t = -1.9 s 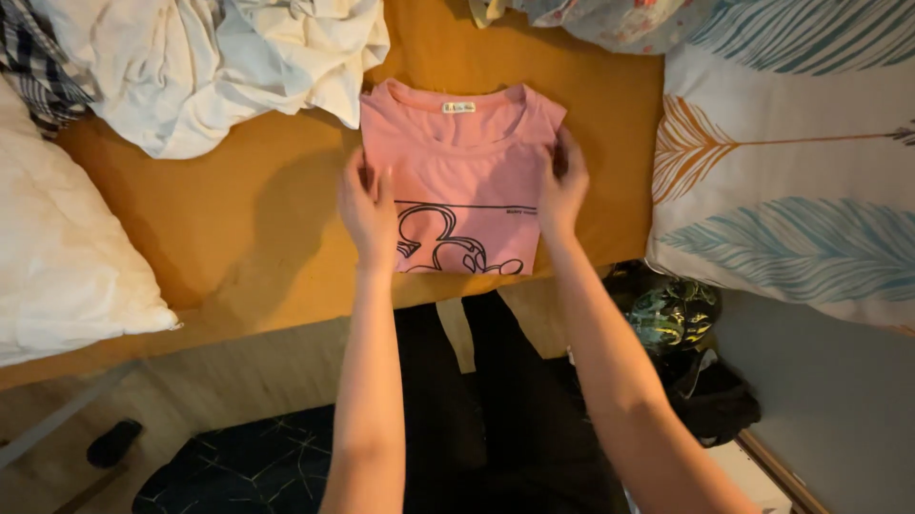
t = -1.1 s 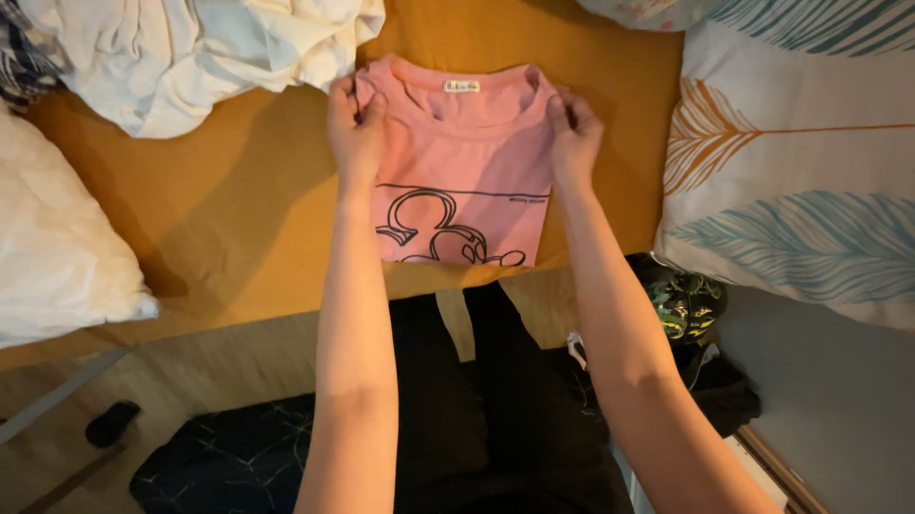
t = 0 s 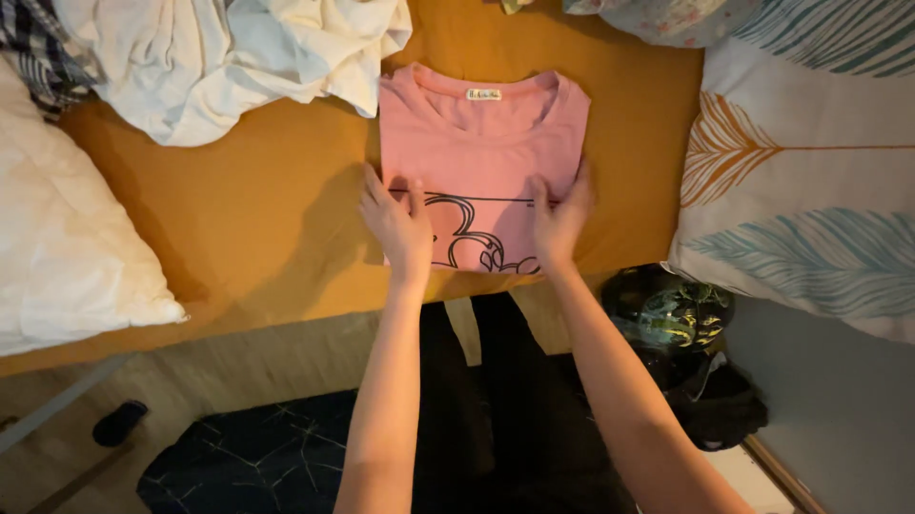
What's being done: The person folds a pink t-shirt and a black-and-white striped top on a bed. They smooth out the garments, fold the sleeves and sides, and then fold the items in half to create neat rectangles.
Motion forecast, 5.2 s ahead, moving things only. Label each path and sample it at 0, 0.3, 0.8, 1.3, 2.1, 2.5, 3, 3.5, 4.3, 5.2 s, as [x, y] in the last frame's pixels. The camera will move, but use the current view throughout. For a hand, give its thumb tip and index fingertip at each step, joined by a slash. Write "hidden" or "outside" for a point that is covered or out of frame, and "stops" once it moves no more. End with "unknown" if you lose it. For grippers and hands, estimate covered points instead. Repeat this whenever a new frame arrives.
pink t-shirt: [482, 171] [491, 180] [476, 181] [469, 180] [486, 170] [463, 164] [213, 202] [202, 215] [192, 222] [192, 222]
black-and-white striped top: hidden hidden hidden hidden hidden outside outside outside outside [484, 135]
left hand: [420, 180]/[374, 162] [403, 199]/[388, 190] [392, 217]/[384, 226] [392, 176]/[375, 179] [451, 174]/[447, 138] [418, 187]/[386, 184] [197, 221]/[135, 219] [336, 186]/[304, 152] outside unknown
right hand: [529, 179]/[586, 159] [569, 194]/[577, 202] [560, 203]/[564, 206] [540, 160]/[569, 137] [545, 168]/[572, 125] [530, 173]/[541, 155] [344, 193]/[359, 172] [353, 190]/[373, 188] outside unknown

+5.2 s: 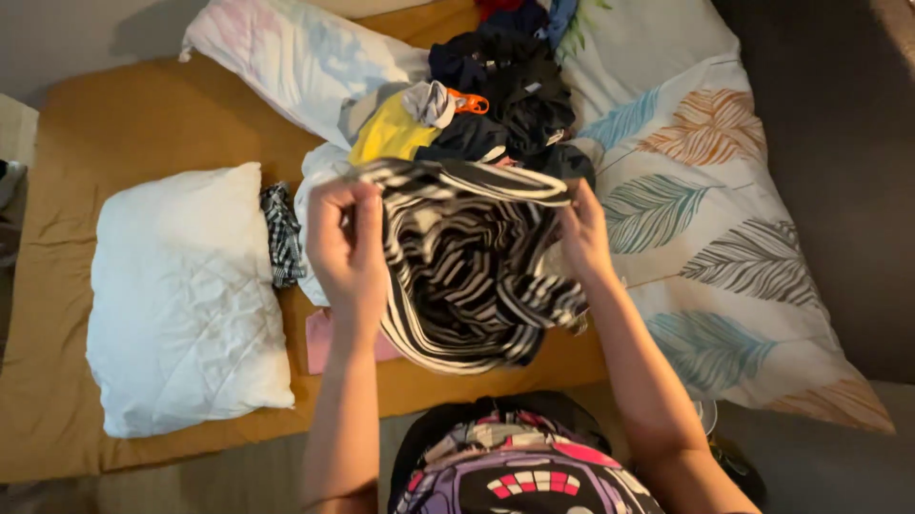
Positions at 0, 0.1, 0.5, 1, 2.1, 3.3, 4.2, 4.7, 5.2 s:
black-and-white striped top: [465, 264] [467, 257] [529, 240] [489, 253] [479, 251] [525, 254] [465, 275] [478, 272] [529, 255]
left hand: [379, 193]/[378, 199] [376, 203]/[359, 198] [512, 291]/[439, 186] [421, 234]/[432, 194] [440, 245]/[382, 208] [425, 278]/[422, 251] [432, 267]/[443, 272] [362, 268]/[363, 259] [480, 284]/[474, 272]
right hand: [557, 204]/[553, 195] [568, 194]/[563, 187] [541, 184]/[530, 185] [544, 252]/[542, 230] [499, 231]/[492, 235] [615, 199]/[613, 182] [489, 268]/[497, 274] [588, 201]/[574, 210] [589, 201]/[572, 229]

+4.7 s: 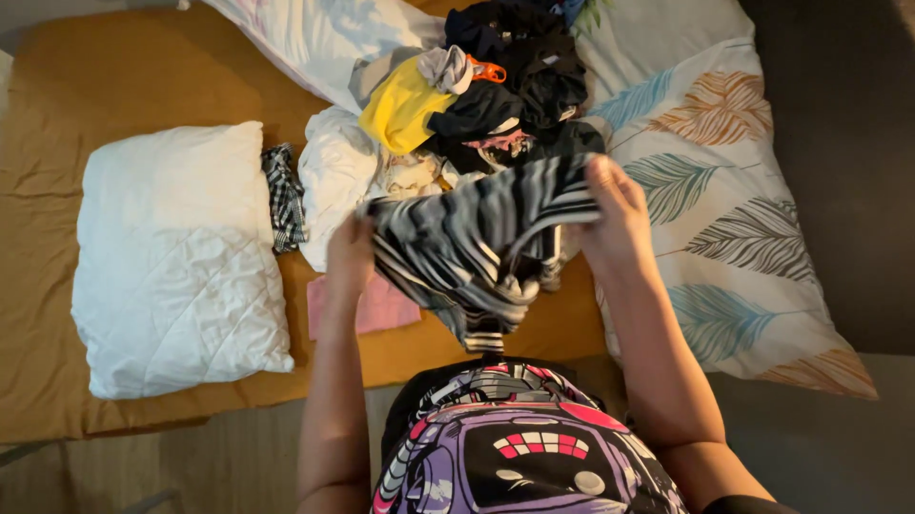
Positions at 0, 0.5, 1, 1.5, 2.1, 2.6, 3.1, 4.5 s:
black-and-white striped top: [479, 246] [530, 230] [477, 256] [463, 244] [438, 242] [509, 274] [458, 243] [492, 268]
left hand: [372, 224]/[372, 217] [488, 244]/[484, 232] [448, 195]/[453, 192] [520, 287]/[488, 205] [376, 206]/[372, 187] [483, 251]/[478, 214] [372, 206]/[396, 201] [468, 253]/[451, 242]
right hand: [598, 165]/[584, 174] [603, 158]/[585, 185] [513, 233]/[520, 219] [495, 229]/[496, 237] [517, 228]/[513, 224] [490, 246]/[489, 228] [555, 223]/[541, 207] [515, 233]/[509, 226]

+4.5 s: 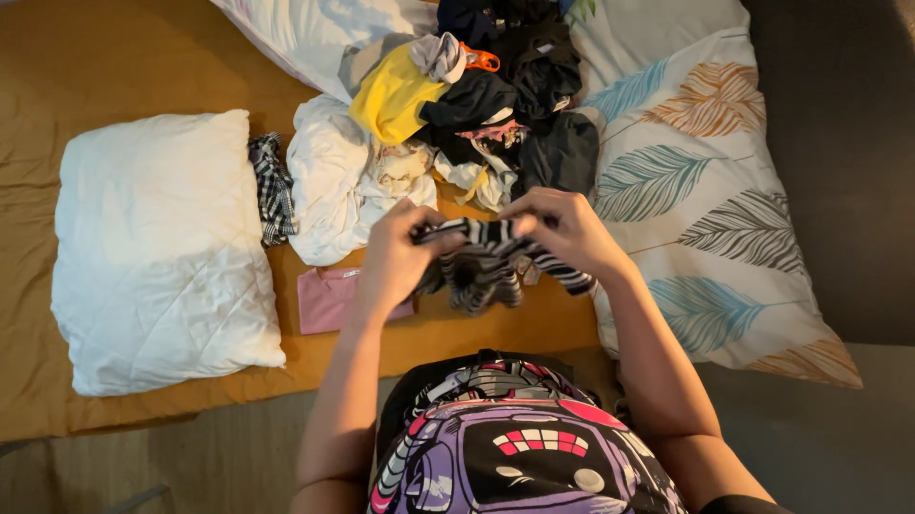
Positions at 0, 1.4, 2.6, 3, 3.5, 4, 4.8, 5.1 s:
black-and-white striped top: [489, 260] [487, 260] [481, 255] [482, 242] [465, 236] [465, 256] [428, 237] [438, 235]
left hand: [464, 244]/[447, 233] [477, 239]/[469, 233] [482, 240]/[481, 226] [465, 220]/[473, 202] [445, 242]/[452, 220] [437, 260]/[448, 237] [313, 210]/[307, 199] [317, 204]/[311, 190]
right hand: [513, 224]/[507, 216] [509, 221]/[509, 211] [483, 231]/[487, 207] [489, 275]/[491, 255] [528, 239]/[511, 252] [499, 266]/[485, 267] [588, 219]/[607, 169] [611, 170]/[618, 156]

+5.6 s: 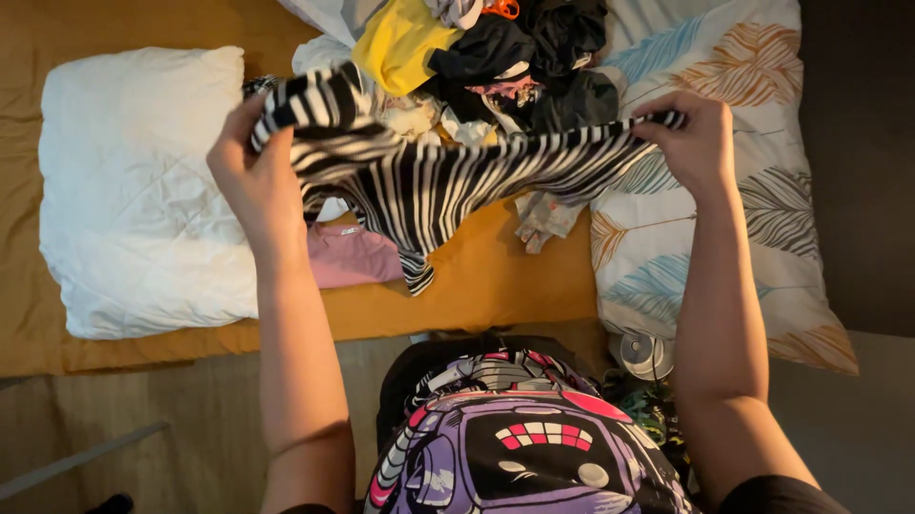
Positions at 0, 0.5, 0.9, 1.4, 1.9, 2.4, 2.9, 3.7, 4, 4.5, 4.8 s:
black-and-white striped top: [436, 178] [433, 163] [444, 273] [448, 283] [453, 272] [456, 268] [456, 264] [455, 268] [455, 269] stops
left hand: [287, 134]/[279, 100] [205, 182]/[190, 162] [360, 371]/[374, 359] [386, 315]/[398, 303] [384, 297]/[382, 302] [387, 305]/[377, 314] [385, 309]/[376, 303] [382, 311]/[379, 301] [381, 311]/[382, 313] [411, 304]/[401, 305] [409, 311]/[396, 313]
right hand: [639, 132]/[639, 107] [688, 155]/[711, 158] [551, 324]/[545, 316] [540, 296]/[542, 291] [538, 275]/[542, 273] [524, 261]/[538, 252] [413, 257]/[404, 243] [440, 302]/[456, 288] [463, 291]/[462, 282] [461, 298]/[472, 297] [461, 297]/[477, 292]

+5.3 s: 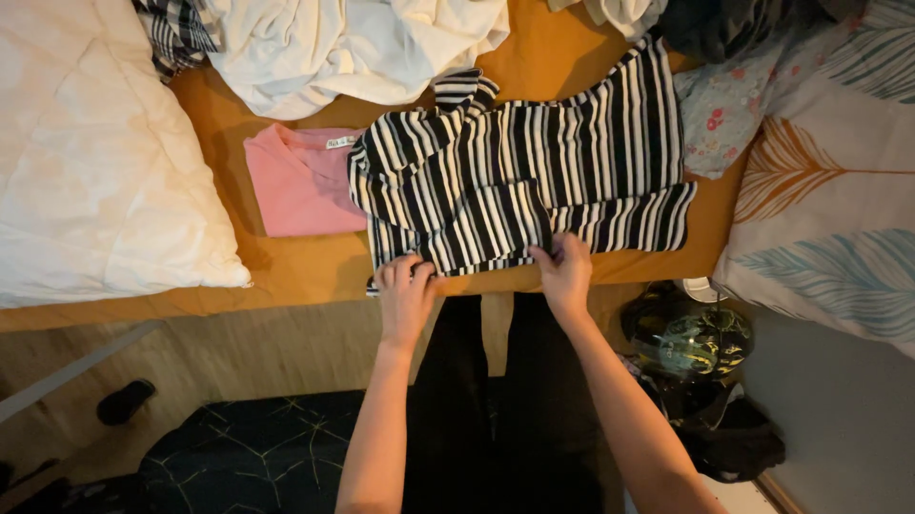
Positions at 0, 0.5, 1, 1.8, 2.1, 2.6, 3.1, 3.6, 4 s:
pink t-shirt: [303, 180] [303, 180] [303, 180] [280, 180] [199, 156] [111, 135] outside [169, 29] [200, 54]
crumpled white garment: [355, 50] [355, 50] [355, 50] [355, 50] [355, 50] outside outside outside outside
left hand: [454, 282]/[431, 270] [448, 277]/[421, 255] [463, 261]/[445, 225] [316, 200]/[320, 209] [253, 192]/[271, 193] [198, 207]/[201, 193] [136, 168]/[153, 134] [224, 160]/[242, 138] [242, 168]/[255, 150]
right hand: [530, 247]/[555, 242] [553, 236]/[553, 211] [494, 239]/[502, 201] [359, 237]/[354, 231] [336, 138]/[336, 125] [301, 3]/[337, 36] outside outside [324, 64]/[348, 35]

